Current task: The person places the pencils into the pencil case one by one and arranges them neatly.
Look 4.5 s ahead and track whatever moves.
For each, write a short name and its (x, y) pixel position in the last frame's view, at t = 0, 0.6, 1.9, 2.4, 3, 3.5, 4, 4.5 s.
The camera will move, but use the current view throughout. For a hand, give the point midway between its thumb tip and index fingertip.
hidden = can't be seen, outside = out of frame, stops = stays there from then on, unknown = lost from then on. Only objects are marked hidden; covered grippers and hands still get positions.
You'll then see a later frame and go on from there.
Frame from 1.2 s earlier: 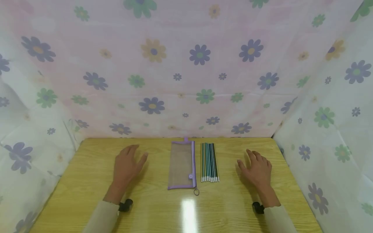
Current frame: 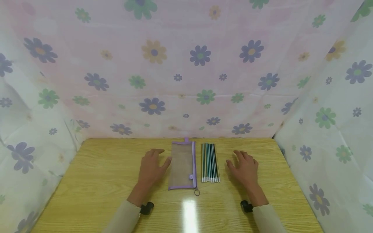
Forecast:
left hand: (164, 154) (175, 155) (192, 158) (190, 156) (192, 155) (192, 157) (189, 159) (187, 157)
right hand: (227, 156) (222, 155) (215, 158) (215, 162) stops

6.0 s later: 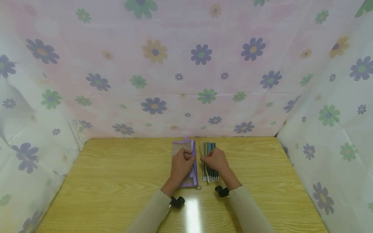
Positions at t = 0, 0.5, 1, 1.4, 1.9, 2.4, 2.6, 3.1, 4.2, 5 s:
green striped pencil: (205, 163) (198, 162) (195, 162) (193, 162) stops
dark striped pencil: (217, 162) (217, 162) (217, 162) (217, 162) (217, 162) (217, 162) (217, 161) (223, 162) (222, 163) (210, 157)
right hand: (201, 162) (195, 161) (191, 159) (191, 159) (198, 158) (209, 158) (213, 159) (216, 158) (218, 158) (206, 155)

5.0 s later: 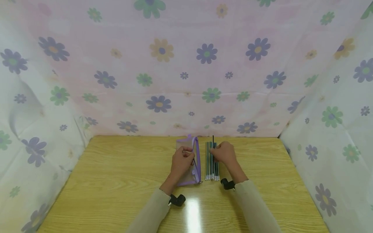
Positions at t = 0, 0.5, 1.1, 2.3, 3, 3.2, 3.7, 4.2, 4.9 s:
dark striped pencil: (213, 155) (204, 152) (198, 154) (193, 157) hidden hidden hidden hidden hidden
right hand: (209, 154) (200, 151) (194, 154) (189, 152) (199, 149) (204, 150) (214, 155) stops

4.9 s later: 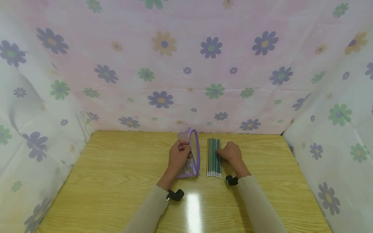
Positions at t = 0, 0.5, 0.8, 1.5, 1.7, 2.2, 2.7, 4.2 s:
green striped pencil: (220, 158) (218, 156) (215, 154) (206, 154) (204, 154) (199, 152) (197, 152) hidden
right hand: (217, 153) (215, 152) (212, 151) (203, 149) (200, 148) (195, 147) (193, 146) (211, 145)

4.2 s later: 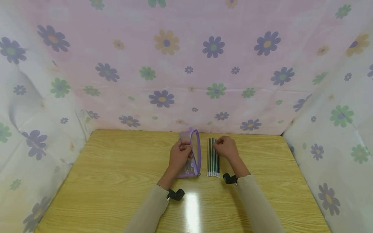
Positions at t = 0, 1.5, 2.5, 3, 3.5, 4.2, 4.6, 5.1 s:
dark striped pencil: (218, 158) (221, 159) (210, 154) (204, 154) (200, 153) (197, 153) stops
right hand: (211, 145) (216, 153) (207, 149) (199, 147) (194, 146) (192, 146) stops

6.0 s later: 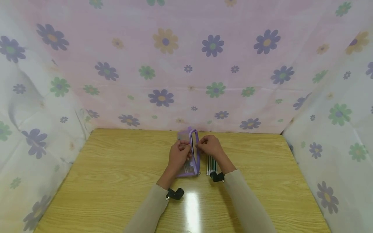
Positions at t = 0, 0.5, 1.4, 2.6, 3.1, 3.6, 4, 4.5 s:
green striped pencil: (216, 157) (216, 157) (216, 157) (218, 157) (214, 156) (208, 153) (203, 153) (197, 153)
right hand: (194, 146) (195, 147) (215, 152) (215, 153) (212, 152) (206, 150) (200, 150) (193, 147)

